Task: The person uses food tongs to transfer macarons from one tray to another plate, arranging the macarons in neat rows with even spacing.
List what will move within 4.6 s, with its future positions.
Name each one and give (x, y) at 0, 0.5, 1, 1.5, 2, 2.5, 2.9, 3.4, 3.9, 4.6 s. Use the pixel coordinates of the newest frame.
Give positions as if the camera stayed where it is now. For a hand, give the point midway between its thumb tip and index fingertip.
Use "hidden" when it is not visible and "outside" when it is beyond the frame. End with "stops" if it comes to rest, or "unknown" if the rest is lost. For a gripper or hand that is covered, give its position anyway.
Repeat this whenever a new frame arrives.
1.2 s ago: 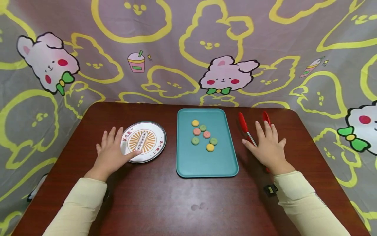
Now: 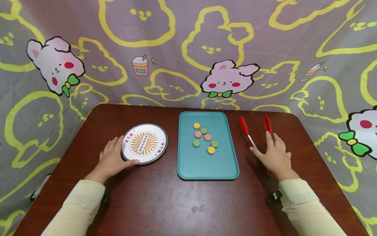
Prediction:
right hand: (260, 139) (262, 142) (262, 143) (261, 143) (261, 144) (260, 146) (261, 148) (261, 147) (262, 147) (266, 147)

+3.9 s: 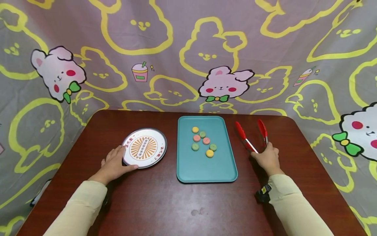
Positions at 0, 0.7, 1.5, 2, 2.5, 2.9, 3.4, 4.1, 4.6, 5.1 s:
red and steel food tongs: (256, 142) (260, 140) (255, 137) (251, 138) (249, 138) (246, 139) (244, 143) (241, 149) (240, 151) (239, 154)
right hand: (259, 149) (263, 149) (260, 145) (257, 146) (256, 146) (255, 147) (252, 151) (251, 156) (250, 158) (250, 162)

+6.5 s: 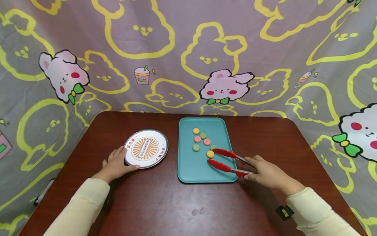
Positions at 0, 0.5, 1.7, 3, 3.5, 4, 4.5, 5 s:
red and steel food tongs: (234, 163) (233, 162) (231, 161) (221, 148) (215, 143) (207, 140) (200, 138) (192, 135)
yellow macaron: (210, 154) (210, 154) (209, 154) (199, 139) (193, 135) (186, 131) (179, 129) (171, 128)
right hand: (244, 169) (242, 168) (241, 167) (231, 152) (225, 148) (216, 144) (209, 141) (200, 139)

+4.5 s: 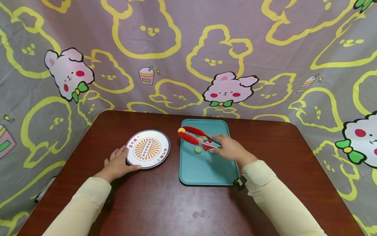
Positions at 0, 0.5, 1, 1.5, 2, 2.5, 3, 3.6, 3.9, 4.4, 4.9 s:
red and steel food tongs: (203, 140) (194, 137) (187, 135) (179, 135) (172, 138) (169, 139) (167, 141) stops
yellow macaron: (181, 130) (174, 129) (166, 127) (159, 128) (153, 131) (151, 133) (149, 135) stops
right hand: (211, 143) (203, 141) (194, 139) (186, 139) (179, 141) (176, 142) (174, 144) stops

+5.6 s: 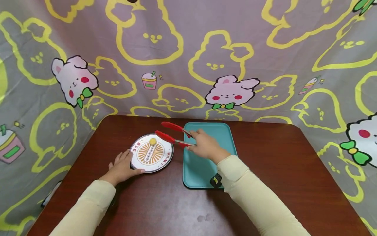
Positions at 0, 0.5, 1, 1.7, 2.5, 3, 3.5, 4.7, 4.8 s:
red and steel food tongs: (180, 136) (194, 136) (201, 137) (209, 137) (219, 141) (225, 145) (231, 147) (238, 154) (238, 154)
right hand: (188, 140) (203, 141) (210, 142) (219, 144) (230, 147) (235, 150) (241, 153) (248, 160) (248, 161)

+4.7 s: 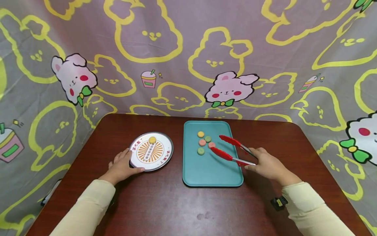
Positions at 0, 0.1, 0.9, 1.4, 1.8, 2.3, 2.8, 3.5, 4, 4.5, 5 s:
red and steel food tongs: (237, 152) (238, 153) (240, 157) (240, 158) (241, 159) (240, 158) (240, 158) (241, 153) (236, 149) (229, 144) (222, 141)
green macaron: (219, 152) (219, 152) (219, 152) (219, 152) (219, 150) (219, 150) (219, 150) (220, 143) (214, 139) (207, 134) (201, 131)
right hand: (248, 158) (248, 159) (250, 164) (250, 164) (250, 165) (250, 165) (250, 165) (250, 160) (245, 155) (238, 150) (232, 146)

